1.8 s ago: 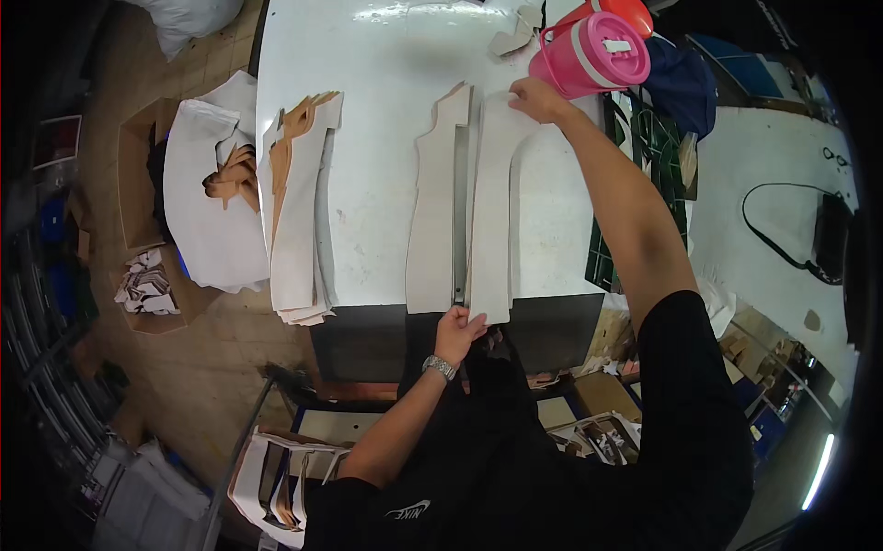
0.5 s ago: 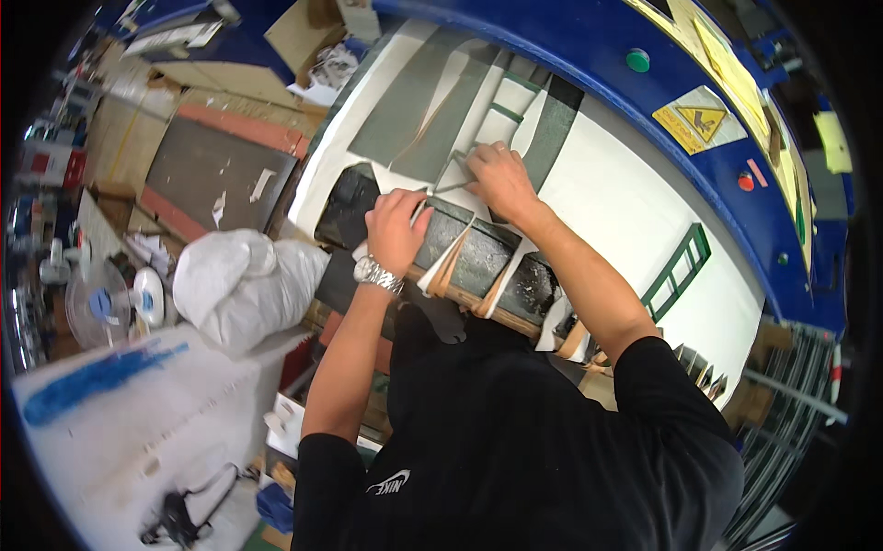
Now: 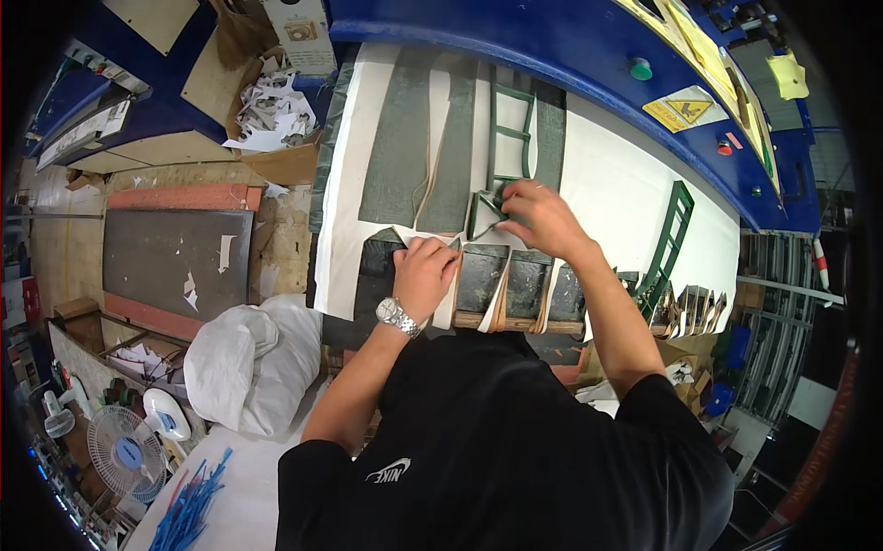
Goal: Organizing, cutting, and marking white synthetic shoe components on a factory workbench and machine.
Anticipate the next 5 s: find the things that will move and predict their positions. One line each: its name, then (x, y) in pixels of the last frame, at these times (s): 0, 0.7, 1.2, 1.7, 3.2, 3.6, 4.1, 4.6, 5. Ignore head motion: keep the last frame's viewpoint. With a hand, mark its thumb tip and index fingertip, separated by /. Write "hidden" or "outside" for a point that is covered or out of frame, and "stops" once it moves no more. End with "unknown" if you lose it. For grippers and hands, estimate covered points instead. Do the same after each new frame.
green cutting die with notched tip: (509, 149) (525, 230) (503, 234) (536, 224) (475, 143) stops
notched stack of white cut pieces: (510, 152) (527, 214) (528, 214) (552, 207) outside outside outside (591, 547) (588, 525)
left hand: (457, 261)/(452, 260) (444, 261)/(443, 252) (482, 199)/(472, 178) (548, 193)/(549, 179) (413, 535)/(354, 483) outside outside outside (591, 516)/(586, 514)
right hand: (505, 227)/(508, 204) (533, 257)/(553, 218) (506, 211)/(509, 182) (559, 241)/(547, 196) (471, 249)/(433, 180) (492, 489)/(460, 497) (545, 470)/(544, 470) (558, 470)/(557, 467) (535, 478)/(529, 476)

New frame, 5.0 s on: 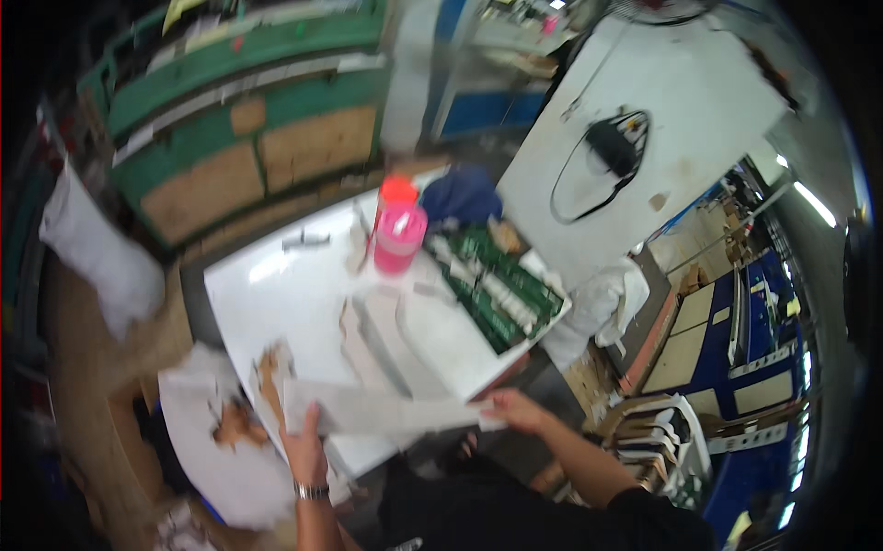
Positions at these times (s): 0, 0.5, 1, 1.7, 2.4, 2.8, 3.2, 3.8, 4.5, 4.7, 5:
green cutting die with notched tip: (647, 504) (647, 504) (647, 504) (647, 504) (647, 504) (647, 504) (647, 504) (633, 527) (661, 481) (670, 464) (668, 459)
notched stack of white cut pieces: (384, 412) (394, 405) (374, 368) (386, 374) (386, 374) (386, 374) hidden hidden hidden hidden hidden
left hand: (311, 404)/(303, 392) (368, 465)/(363, 459) (419, 448)/(413, 448) (390, 442)/(395, 448) (403, 450)/(397, 459) (447, 411)/(432, 419) (570, 431)/(566, 428) (646, 510)/(653, 526) (670, 470)/(679, 473) (674, 462)/(685, 454) (668, 462)/(679, 450)
right hand: (481, 413)/(476, 407) (464, 346)/(464, 338) (352, 323)/(348, 321) (548, 456)/(553, 453) (550, 500)/(548, 500) (588, 520)/(596, 513) outside outside outside outside outside

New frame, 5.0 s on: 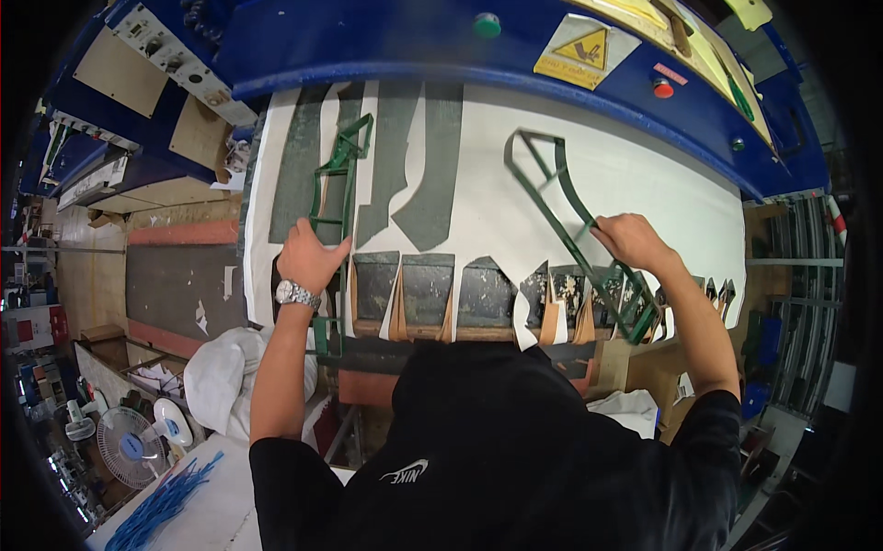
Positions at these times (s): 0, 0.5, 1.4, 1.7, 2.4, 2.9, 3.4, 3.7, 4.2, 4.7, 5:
green cutting die with notched tip: (333, 227) (326, 230) (326, 230) (326, 230) (326, 230) (326, 230) (326, 230) (326, 230) (332, 232) (393, 254) (543, 251)
green curved ladder-shaped cutting die: (577, 234) (507, 187) (482, 175) (485, 180) stops
left hand: (346, 242)/(308, 229) (448, 276)/(436, 236) (461, 264)/(454, 240) (462, 267)/(456, 243) (464, 265)/(456, 243) (461, 261)/(453, 241) (459, 260)/(451, 240) (460, 259)/(450, 240) (314, 244)/(307, 243) (373, 264)/(366, 262) (481, 281)/(481, 261)
right hand: (596, 231)/(607, 234) (517, 136)/(524, 154) (499, 142)/(508, 127) (506, 137)/(506, 125) (503, 135)/(503, 124) (502, 133)/(502, 119) (495, 137)/(498, 120) (497, 139)/(498, 124) (413, 245)/(421, 222) (415, 275)/(433, 230) (558, 260)/(572, 229)

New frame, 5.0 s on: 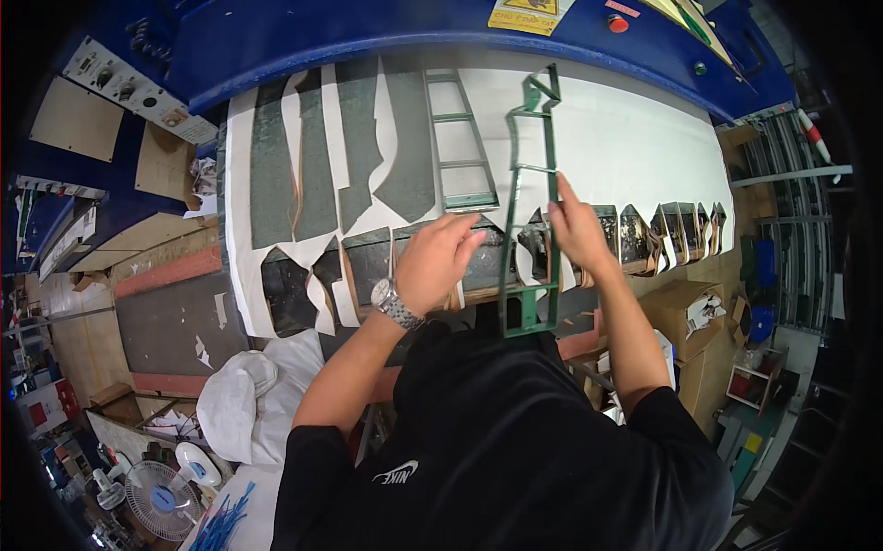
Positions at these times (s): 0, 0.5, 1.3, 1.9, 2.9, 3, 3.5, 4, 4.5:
green cutting die with notched tip: (533, 200) (539, 182) (503, 133) (502, 141) (507, 139) (507, 139) (504, 140) (499, 136) (495, 130)
left hand: (478, 237)/(474, 218) (512, 261)/(493, 245) (496, 227)/(485, 218) (490, 223)/(486, 220) (499, 225)/(495, 217) (499, 225)/(494, 217) (494, 224)/(489, 218) (489, 225)/(485, 221) (502, 275)/(489, 260)
right hand: (549, 205)/(556, 173) (552, 193)/(558, 165) (522, 102)/(512, 81) (517, 108)/(508, 89) (519, 102)/(516, 88) (519, 101)/(516, 88) (514, 103)/(510, 88) (507, 113)/(504, 96) (624, 128)/(620, 123)

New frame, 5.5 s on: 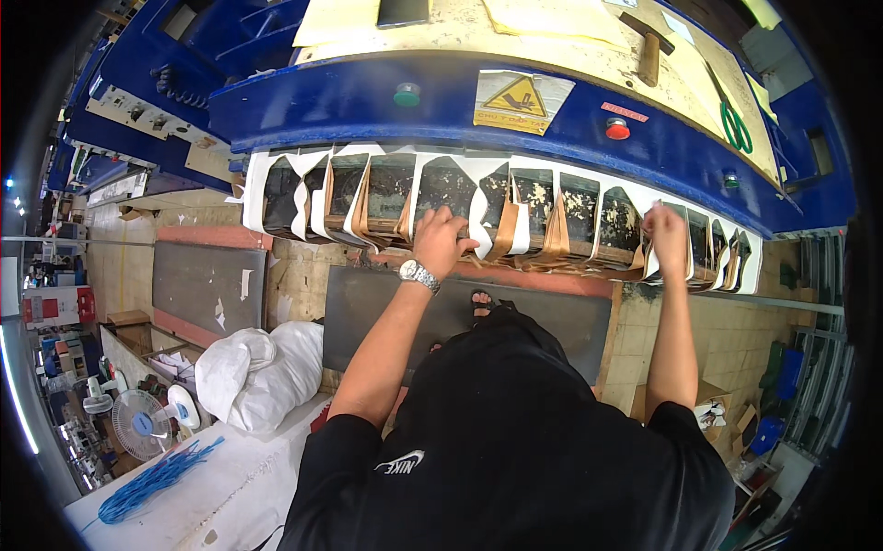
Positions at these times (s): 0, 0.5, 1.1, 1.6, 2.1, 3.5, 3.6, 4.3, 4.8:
green cutting die with notched tip: (486, 175) (486, 175) (486, 175) (489, 167) (493, 171) (518, 187) (530, 204) (540, 216) (549, 223)
notched stack of white cut pieces: hidden hidden hidden (483, 177) (483, 177) (506, 194) (513, 204) (523, 223) (526, 226)
sliding press tray with layered white sheets: (483, 186) (487, 180) (481, 177) (498, 224) stops
left hand: (473, 245)/(464, 227) (477, 241)/(467, 221) (482, 245)/(466, 234) (476, 254)/(476, 258) (480, 268)/(482, 269) (466, 209)/(461, 199) (468, 171)/(462, 156) (534, 160)/(525, 169) (555, 183)/(539, 167)
right hand: (656, 203)/(648, 220) (573, 255)/(587, 237) (570, 257)/(589, 240) (492, 247)/(479, 206) (493, 256)/(486, 219) (532, 284)/(519, 233) (539, 317)/(523, 265) (535, 347)/(528, 298) (568, 209)/(572, 200)

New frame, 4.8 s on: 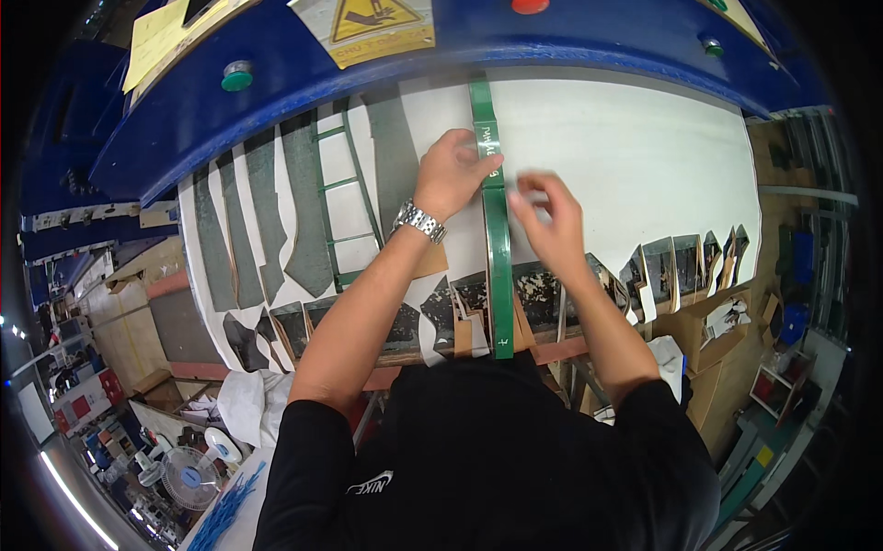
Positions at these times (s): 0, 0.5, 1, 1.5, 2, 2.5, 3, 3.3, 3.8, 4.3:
green cutting die with notched tip: (494, 214) (493, 211) (492, 211) (605, 240) (609, 324) (609, 324) (609, 324) hidden hidden hidden
notched stack of white cut pieces: (468, 221) (475, 219) (471, 218) (436, 216) (350, 329) (350, 451) (289, 448) (316, 483) (358, 533) (482, 506)
left hand: (493, 159)/(470, 140) (470, 153)/(472, 152) (468, 146)/(454, 160) (372, 183)/(385, 172) (318, 421)/(277, 393) (319, 491)/(305, 487) (304, 503)/(253, 484) (347, 515)/(309, 499) (426, 509)/(415, 492) (510, 466)/(500, 457)
right hand: (509, 202)/(513, 185) (488, 168)/(486, 170) (490, 165)/(491, 171) (634, 175)/(638, 180) (370, 345)/(276, 132) (341, 538)/(301, 483) outside outside outside outside

